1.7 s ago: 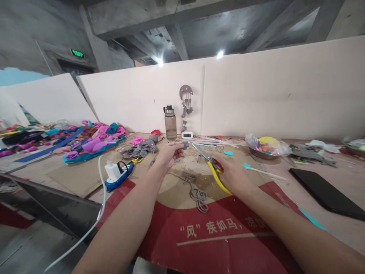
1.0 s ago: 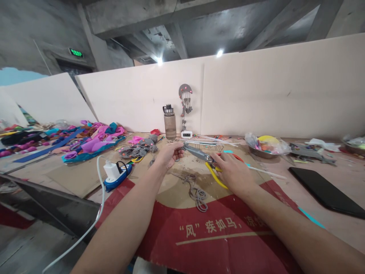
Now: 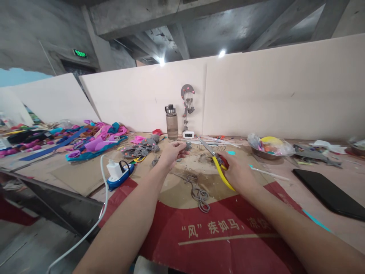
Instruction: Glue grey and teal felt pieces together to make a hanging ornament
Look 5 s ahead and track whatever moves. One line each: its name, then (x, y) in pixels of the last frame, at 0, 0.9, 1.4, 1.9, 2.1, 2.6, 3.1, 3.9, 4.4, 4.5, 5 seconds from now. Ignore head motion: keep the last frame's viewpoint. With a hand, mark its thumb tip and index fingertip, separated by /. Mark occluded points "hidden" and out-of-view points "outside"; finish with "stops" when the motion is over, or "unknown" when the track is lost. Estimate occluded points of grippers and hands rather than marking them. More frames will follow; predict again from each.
left hand: (188, 145)/(187, 146) (195, 146)/(194, 144) (193, 145)/(190, 140) (188, 141)/(185, 139) (188, 141)/(186, 139) (189, 142)/(186, 141) (191, 143)/(189, 142) stops
right hand: (223, 165)/(215, 157) (213, 164)/(212, 157) (213, 164)/(211, 156) (211, 170)/(211, 169) (210, 170)/(211, 171) (210, 170)/(210, 172) (208, 171)/(209, 171) (206, 169)/(206, 166) (207, 170)/(208, 170) stops

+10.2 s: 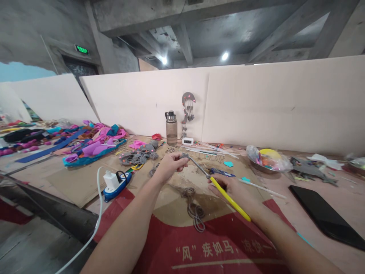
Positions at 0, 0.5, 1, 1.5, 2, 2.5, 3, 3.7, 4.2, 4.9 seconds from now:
small grey felt piece: (184, 156) (184, 156) (184, 157) (184, 157) (185, 158) (186, 157) (186, 156) (183, 154) (177, 153) (175, 154)
left hand: (189, 159)/(185, 165) (190, 160)/(185, 165) (189, 161)/(186, 166) (189, 161)/(186, 166) (190, 161)/(186, 166) (190, 161)/(184, 163) (190, 160)/(185, 162) (188, 158)/(185, 157) (183, 156)/(179, 155) (182, 155)/(180, 155)
right hand: (209, 186)/(210, 188) (210, 186)/(213, 191) (209, 186)/(215, 192) (210, 186)/(212, 192) (212, 186)/(211, 189) (213, 186)/(211, 187) (212, 187)/(210, 186) (212, 184)/(208, 180) (207, 189)/(209, 186) (223, 189)/(221, 180)

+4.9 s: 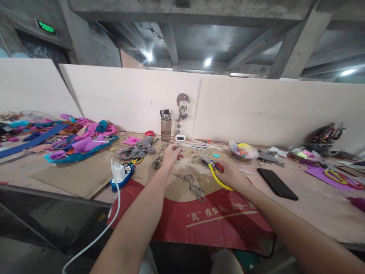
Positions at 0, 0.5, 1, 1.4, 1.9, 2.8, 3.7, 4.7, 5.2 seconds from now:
yellow and red handled scissors: (212, 167) (249, 172) (234, 164) (223, 158) (229, 163) stops
small grey felt piece: (176, 147) (181, 152) (180, 153) (176, 147) (174, 145) (152, 136) (158, 138) (158, 139) (161, 140)
tangle of grey felt trimmings: (194, 188) (194, 188) (194, 188) (194, 188) (172, 204) hidden hidden hidden hidden
left hand: (182, 148)/(179, 148) (184, 155)/(185, 153) (185, 155)/(185, 155) (181, 149)/(181, 150) (180, 146)/(179, 147) (158, 134)/(158, 135) (164, 136)/(163, 139) (164, 136)/(163, 139) (167, 138)/(166, 140)
right hand: (216, 172)/(214, 166) (251, 177)/(252, 172) unknown

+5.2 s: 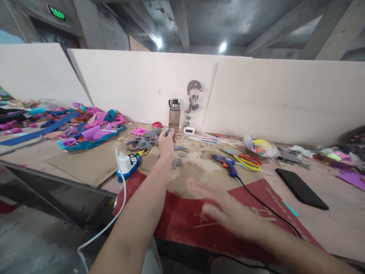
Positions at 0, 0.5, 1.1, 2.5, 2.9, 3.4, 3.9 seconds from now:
small grey felt piece: (168, 132) (173, 133) (175, 136) (210, 148) (205, 152) (200, 148) (203, 148)
left hand: (174, 130)/(174, 131) (182, 132)/(181, 134) (184, 134)/(183, 136) (205, 158)/(204, 156) (207, 150)/(204, 156) (201, 150)/(198, 151) (204, 149)/(200, 152)
right hand: (200, 207)/(187, 186) outside outside (214, 145)/(213, 149) (206, 151)/(208, 151) (213, 151)/(210, 148) (212, 147)/(210, 148)

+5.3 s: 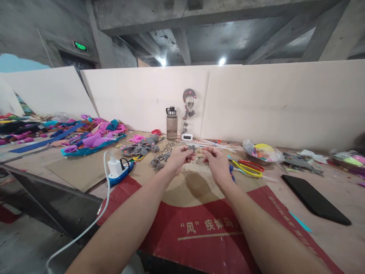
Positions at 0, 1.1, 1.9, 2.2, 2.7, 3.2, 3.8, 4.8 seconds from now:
small grey felt piece: (192, 148) (197, 153) (194, 152) (197, 153) (195, 150) (197, 152) stops
left hand: (195, 150)/(191, 152) (198, 158)/(197, 161) (196, 156)/(195, 157) (199, 159)/(198, 160) (196, 154)/(195, 157) (198, 156)/(198, 158) (199, 158)/(199, 161) (198, 157)/(195, 160)
right hand: (204, 150)/(203, 150) (204, 157)/(203, 158) (202, 153)/(200, 153) (203, 155)/(201, 155) (204, 155)/(204, 156) (203, 155)/(201, 155) (204, 157)/(204, 157) (203, 157)/(204, 157)

